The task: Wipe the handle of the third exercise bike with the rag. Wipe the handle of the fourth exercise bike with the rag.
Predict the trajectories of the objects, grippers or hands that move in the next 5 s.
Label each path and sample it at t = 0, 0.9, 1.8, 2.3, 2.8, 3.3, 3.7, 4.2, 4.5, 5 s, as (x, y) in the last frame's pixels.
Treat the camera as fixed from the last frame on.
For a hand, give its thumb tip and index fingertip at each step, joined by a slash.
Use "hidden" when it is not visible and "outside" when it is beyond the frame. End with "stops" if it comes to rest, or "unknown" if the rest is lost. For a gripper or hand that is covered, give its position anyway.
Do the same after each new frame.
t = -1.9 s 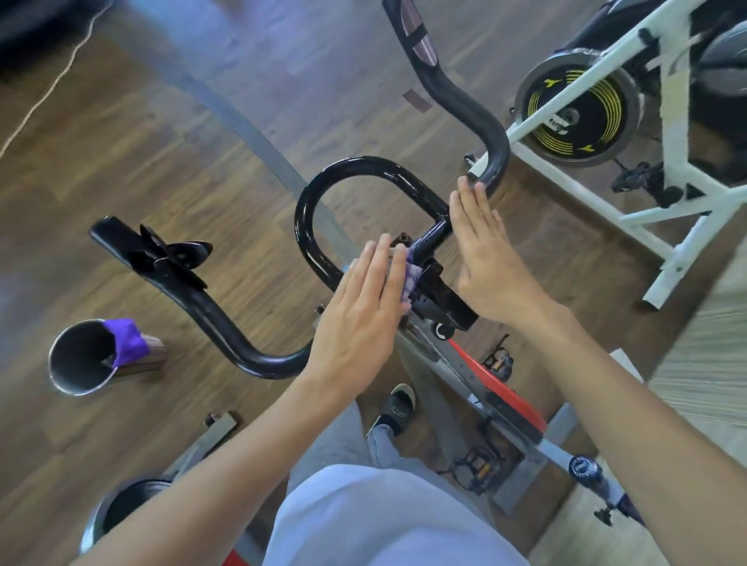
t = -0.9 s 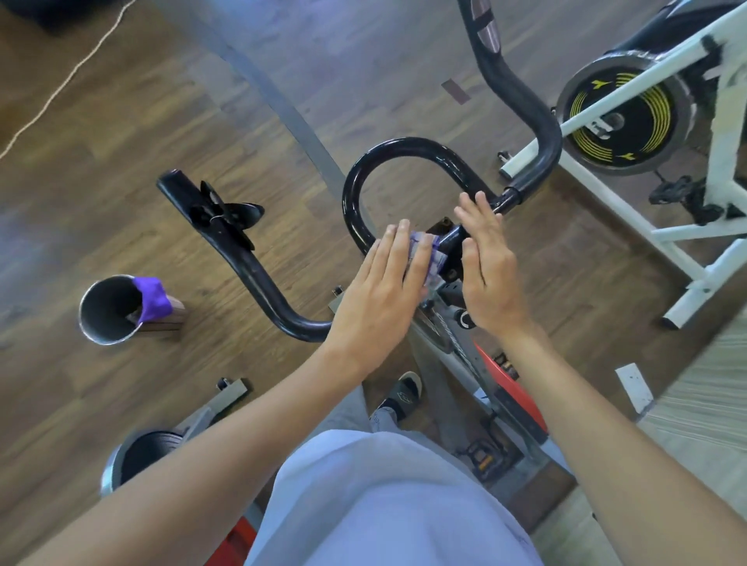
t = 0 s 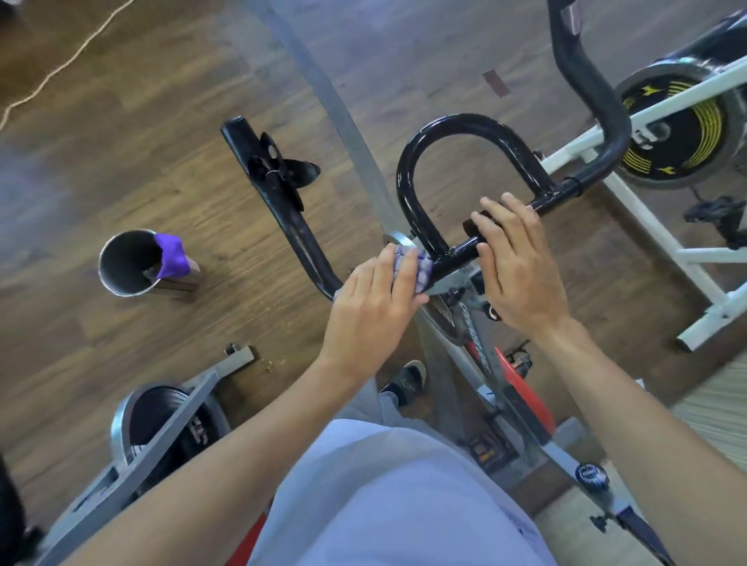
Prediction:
blue and white checkered rag: (414, 267) (261, 190) outside outside outside outside outside outside outside (600, 23)
left hand: (420, 288)/(401, 250) (244, 192)/(252, 173) outside outside outside outside outside outside outside/(560, 21) (652, 45)/(619, 73)
right hand: (486, 239)/(482, 211) (409, 150)/(391, 145) outside outside outside outside outside/(519, 13) outside/(491, 25) outside (595, 14)/(581, 32)

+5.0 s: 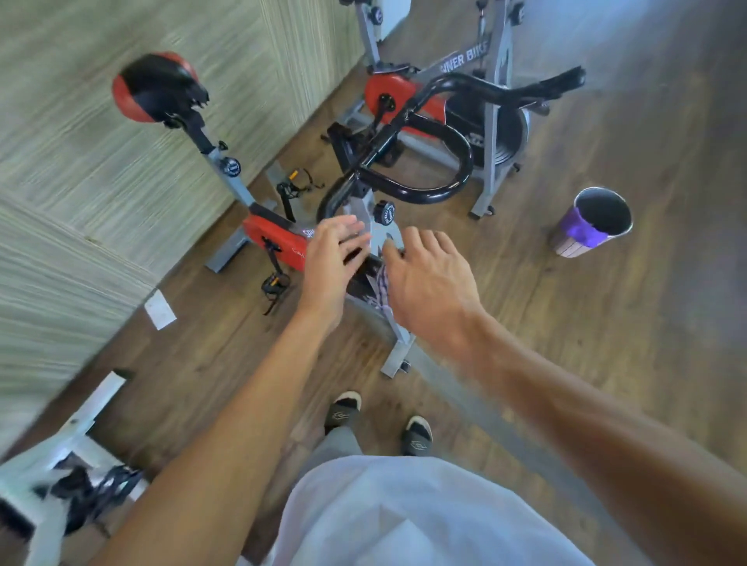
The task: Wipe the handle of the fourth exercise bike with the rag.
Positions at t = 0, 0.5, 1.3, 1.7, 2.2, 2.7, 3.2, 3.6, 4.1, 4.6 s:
blue and white checkered rag: (385, 288) (396, 284) (416, 277) (425, 259) (430, 262) (454, 258) (425, 265) (391, 249) (325, 249) (348, 265)
left hand: (346, 227)/(358, 219) (358, 251)/(373, 247) (380, 259)/(381, 239) (340, 249)/(344, 222) (336, 246)/(340, 217) (337, 246)/(340, 217) (336, 251)/(343, 221) (284, 258)/(296, 205) (272, 255)/(285, 201) (319, 234)/(332, 204)
right hand: (394, 285)/(399, 259) (393, 267)/(396, 252) (412, 264)/(428, 250) (389, 275)/(392, 258) (386, 274)/(391, 256) (421, 275)/(412, 248) (382, 285)/(376, 252) (337, 254)/(354, 230) (330, 245)/(351, 221) (354, 258)/(374, 235)

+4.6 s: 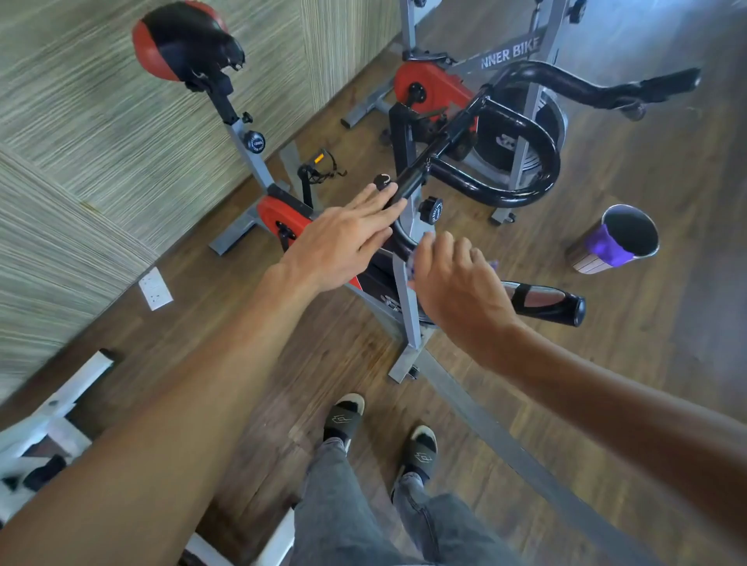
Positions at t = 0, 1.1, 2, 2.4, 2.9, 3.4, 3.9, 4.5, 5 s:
blue and white checkered rag: (413, 268) (466, 297) (423, 295) (491, 344) (544, 315) (534, 319) (536, 314) (498, 306) (565, 325)
left hand: (386, 229)/(404, 195) (412, 235)/(419, 221) (411, 250)/(397, 258) (401, 254)/(392, 269) (414, 252)/(408, 284) (430, 265)/(432, 269) (451, 275)/(439, 282) (449, 273)/(445, 296) (453, 281)/(448, 268)
right hand: (423, 262)/(449, 237) (500, 287)/(500, 263) (448, 278)/(451, 288) (491, 345)/(507, 342) (497, 305)/(497, 295) (463, 315)/(482, 302) (518, 305)/(539, 319) (501, 306)/(513, 302) (475, 319)/(487, 292)

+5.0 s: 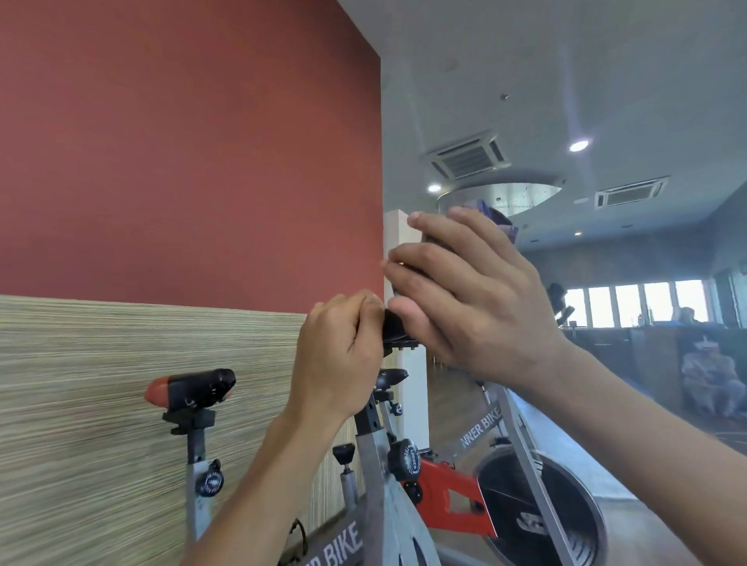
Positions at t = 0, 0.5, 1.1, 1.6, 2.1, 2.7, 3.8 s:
blue and white checkered rag: (490, 219) (478, 221) (409, 259) (324, 343) (347, 342) (319, 346) (305, 337)
left hand: (371, 292)/(380, 332) (364, 297)/(374, 338) (317, 310)/(354, 299) (293, 310)/(333, 321) (294, 316)/(333, 323) (277, 323)/(326, 311) (274, 273)/(324, 289)
right hand: (397, 281)/(399, 255) (403, 285)/(409, 267) (338, 325)/(368, 306) (314, 313)/(356, 309) (337, 315)/(376, 311) (307, 315)/(351, 318) (304, 318)/(350, 333)

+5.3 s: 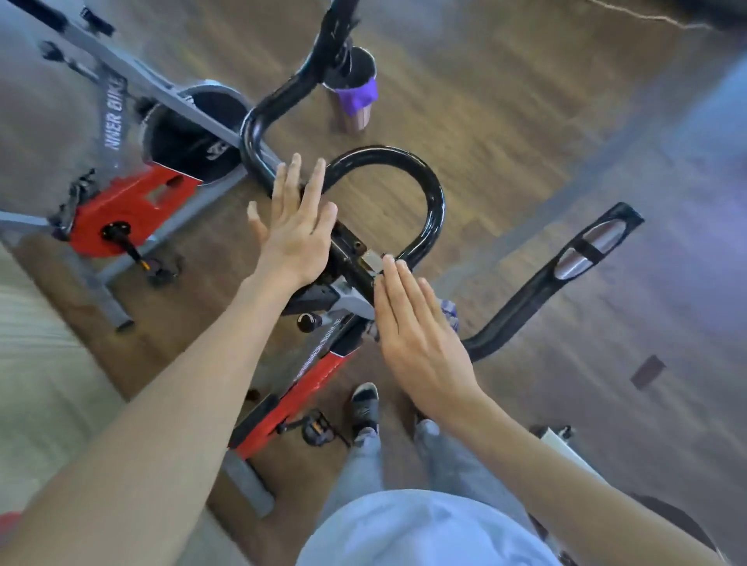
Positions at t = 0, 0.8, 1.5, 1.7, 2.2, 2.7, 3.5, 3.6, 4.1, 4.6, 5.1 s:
blue and white checkered rag: (445, 314) (455, 330) (417, 176) (412, 193) (401, 169) (379, 158) (392, 248) (397, 262) (404, 260) (361, 278) (365, 275)
left hand: (328, 202)/(321, 160) (329, 200)/(321, 161) (336, 153)/(335, 172) (336, 153)/(336, 171) (335, 152)/(339, 170) (317, 148)/(325, 136) (317, 148)/(334, 158) (313, 154)/(326, 164) (297, 146)/(305, 161) (326, 154)/(323, 156) (333, 162)/(335, 164)
right hand: (401, 305)/(394, 268) (434, 325)/(441, 286) (404, 182)/(440, 162) (407, 196)/(442, 164) (391, 171)/(412, 137) (366, 156)/(385, 142) (310, 264)/(342, 218) (322, 290)/(345, 239) (338, 287)/(357, 239) (360, 266)/(393, 230) (343, 280)/(384, 256)

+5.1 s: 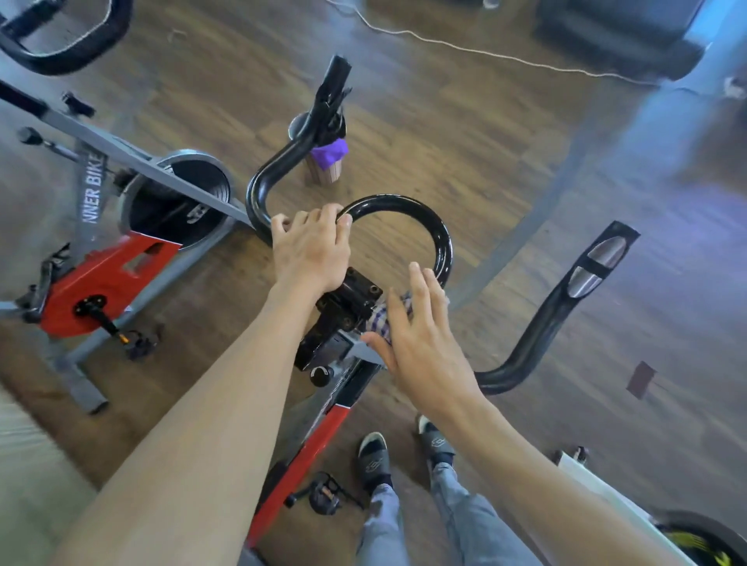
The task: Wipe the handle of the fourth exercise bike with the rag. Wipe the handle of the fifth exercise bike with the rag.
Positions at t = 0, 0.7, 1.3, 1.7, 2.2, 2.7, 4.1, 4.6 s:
blue and white checkered rag: (389, 319) outside outside outside outside outside outside outside
left hand: (342, 214)/(340, 216) outside outside outside outside outside outside outside
right hand: (370, 326)/(402, 297) outside outside outside outside outside outside outside

